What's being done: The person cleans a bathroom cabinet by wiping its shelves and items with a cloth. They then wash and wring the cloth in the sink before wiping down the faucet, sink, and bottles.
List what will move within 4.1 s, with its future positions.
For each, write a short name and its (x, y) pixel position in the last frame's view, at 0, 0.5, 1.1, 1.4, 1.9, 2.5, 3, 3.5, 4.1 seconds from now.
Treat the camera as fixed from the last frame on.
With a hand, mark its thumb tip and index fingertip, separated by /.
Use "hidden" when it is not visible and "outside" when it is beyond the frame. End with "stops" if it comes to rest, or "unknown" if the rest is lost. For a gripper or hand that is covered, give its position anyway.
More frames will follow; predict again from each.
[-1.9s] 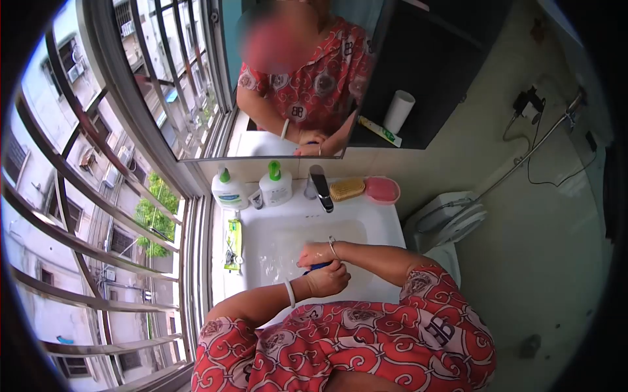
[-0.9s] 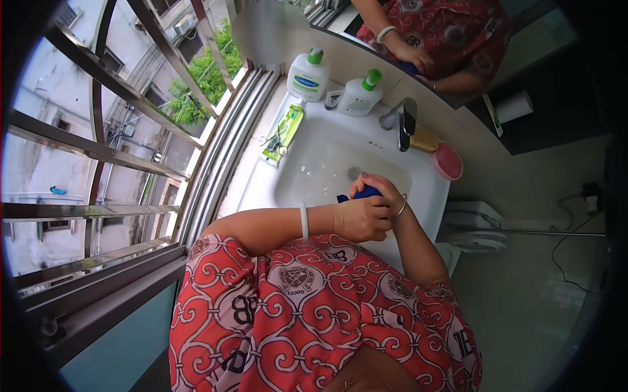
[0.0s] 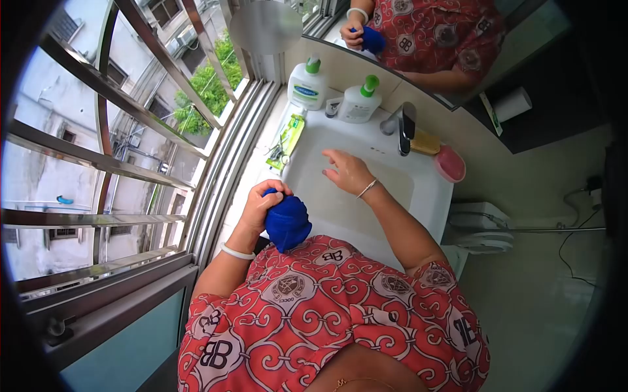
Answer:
blue cloth: (287, 221) (264, 190) (265, 203) (266, 210) (273, 215) (301, 218) (300, 215) (294, 215) (235, 221)
small metal scissors and nail clipper: (280, 154) (277, 152) (278, 158) (281, 160) (395, 158) (519, 138) hidden hidden hidden
left hand: (281, 197)/(281, 190) (260, 165)/(264, 144) (267, 181)/(274, 161) (269, 187)/(276, 165) (268, 193)/(282, 161) (299, 198)/(316, 170) (297, 193)/(314, 169) (290, 193)/(304, 168) (211, 200)/(224, 172)
right hand: (326, 172)/(326, 153) (288, 153)/(297, 144) (278, 156)/(287, 153) (280, 158)/(282, 158) (411, 158)/(396, 153) (524, 142)/(521, 145) unknown

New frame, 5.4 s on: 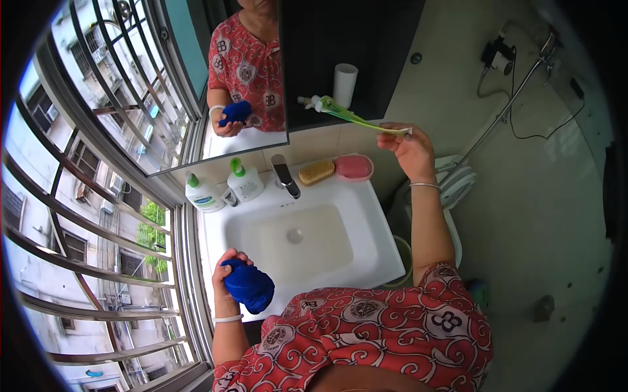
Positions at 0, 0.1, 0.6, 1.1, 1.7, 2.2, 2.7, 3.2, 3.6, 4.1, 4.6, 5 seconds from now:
blue cloth: (249, 285) (256, 284) (257, 291) (325, 234) (320, 217) (299, 227) (297, 231) (296, 219) (291, 217) (292, 224) (266, 226) (274, 227)
flat green packet: (359, 120) (326, 111) (308, 124) stops
left hand: (228, 269)/(235, 253) (236, 268)/(243, 252) (235, 278)/(238, 261) (293, 234)/(291, 220) (272, 237)/(274, 231) (275, 226)/(285, 229) (282, 245)/(267, 224) (281, 197)/(279, 205) (285, 195)/(283, 205) (284, 207)/(282, 217) (278, 184)/(270, 176) (276, 194)/(273, 185)
right hand: (405, 134)/(390, 127) (377, 117)/(361, 111) (356, 106)/(337, 98) (330, 227)/(323, 208) (324, 204)/(321, 194) (319, 197)/(317, 193) (327, 200)/(321, 209) (302, 184)/(302, 181) (299, 181)/(302, 180) (306, 194)/(307, 189) (305, 219)/(303, 220) (311, 208)/(308, 208)

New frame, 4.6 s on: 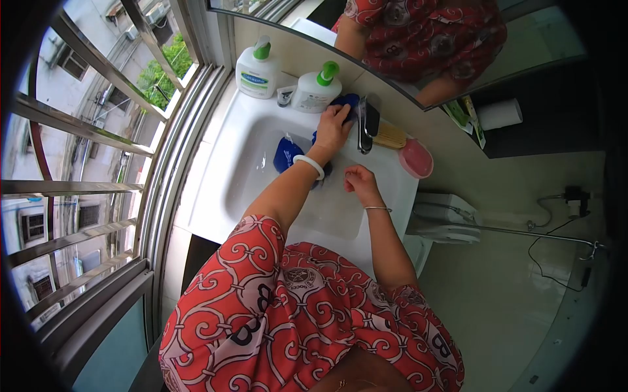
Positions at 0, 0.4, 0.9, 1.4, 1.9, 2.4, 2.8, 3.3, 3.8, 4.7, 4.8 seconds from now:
blue cloth: (304, 152) (312, 159) (304, 160) (323, 158) (326, 157) (333, 158) (325, 173) (331, 185) (345, 175) (341, 159) (340, 161)
left hand: (350, 121)/(348, 106) (338, 128)/(343, 116) (344, 139)/(351, 134) (331, 134)/(340, 111) (330, 135)/(346, 110) (332, 135)/(347, 113) (306, 172)/(318, 161) (338, 182)/(337, 170) (356, 143)/(350, 143) (351, 110)/(344, 112) (351, 121)/(346, 124)
right hand: (347, 173)/(344, 171) (361, 166)/(357, 164) (350, 152)/(347, 146) (379, 124)/(376, 120) (375, 111)/(375, 109) (368, 118)/(363, 120) (359, 186)/(360, 179) (353, 188)/(354, 179) (382, 164)/(378, 158) (377, 120)/(378, 125) (376, 127)/(377, 132)

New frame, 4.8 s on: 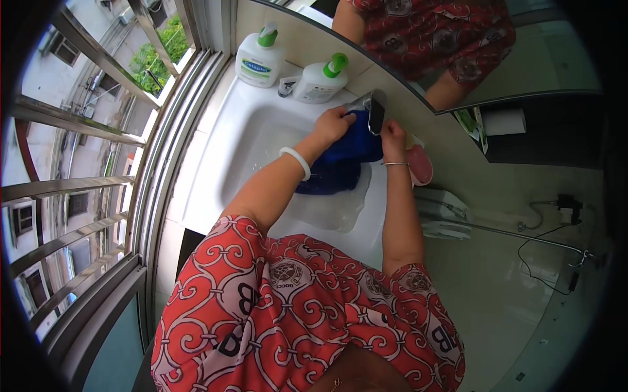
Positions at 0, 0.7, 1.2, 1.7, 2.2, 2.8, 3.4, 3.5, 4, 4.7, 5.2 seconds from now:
blue cloth: (339, 155) (341, 163) (338, 158) (331, 164) (329, 166) (318, 182) (338, 188) (338, 189) (352, 194) (248, 170) (249, 178)
white bottle with bright green pump: (322, 80) (322, 80) (322, 80) (322, 80) (322, 80) (322, 80) (322, 82) (320, 86) (255, 108) (214, 145) (218, 156)
left hand: (354, 116)/(347, 118) (373, 112)/(361, 99) (361, 107)/(363, 91) (356, 92)/(353, 92) (366, 85)/(365, 89) (329, 159)/(338, 135) (319, 96)/(318, 64) (320, 100)/(318, 69) (259, 131)/(248, 96) (220, 166)/(210, 136) (206, 178)/(193, 141)
right hand: (378, 123)/(379, 128) (367, 151)/(376, 135) (358, 157)/(359, 145) (336, 186)/(333, 179) (343, 185)/(341, 179) (332, 167)/(330, 159) (398, 189)/(378, 181) (389, 194)/(373, 187) (381, 214)/(369, 174) (219, 146)/(217, 134) (226, 156)/(227, 142)

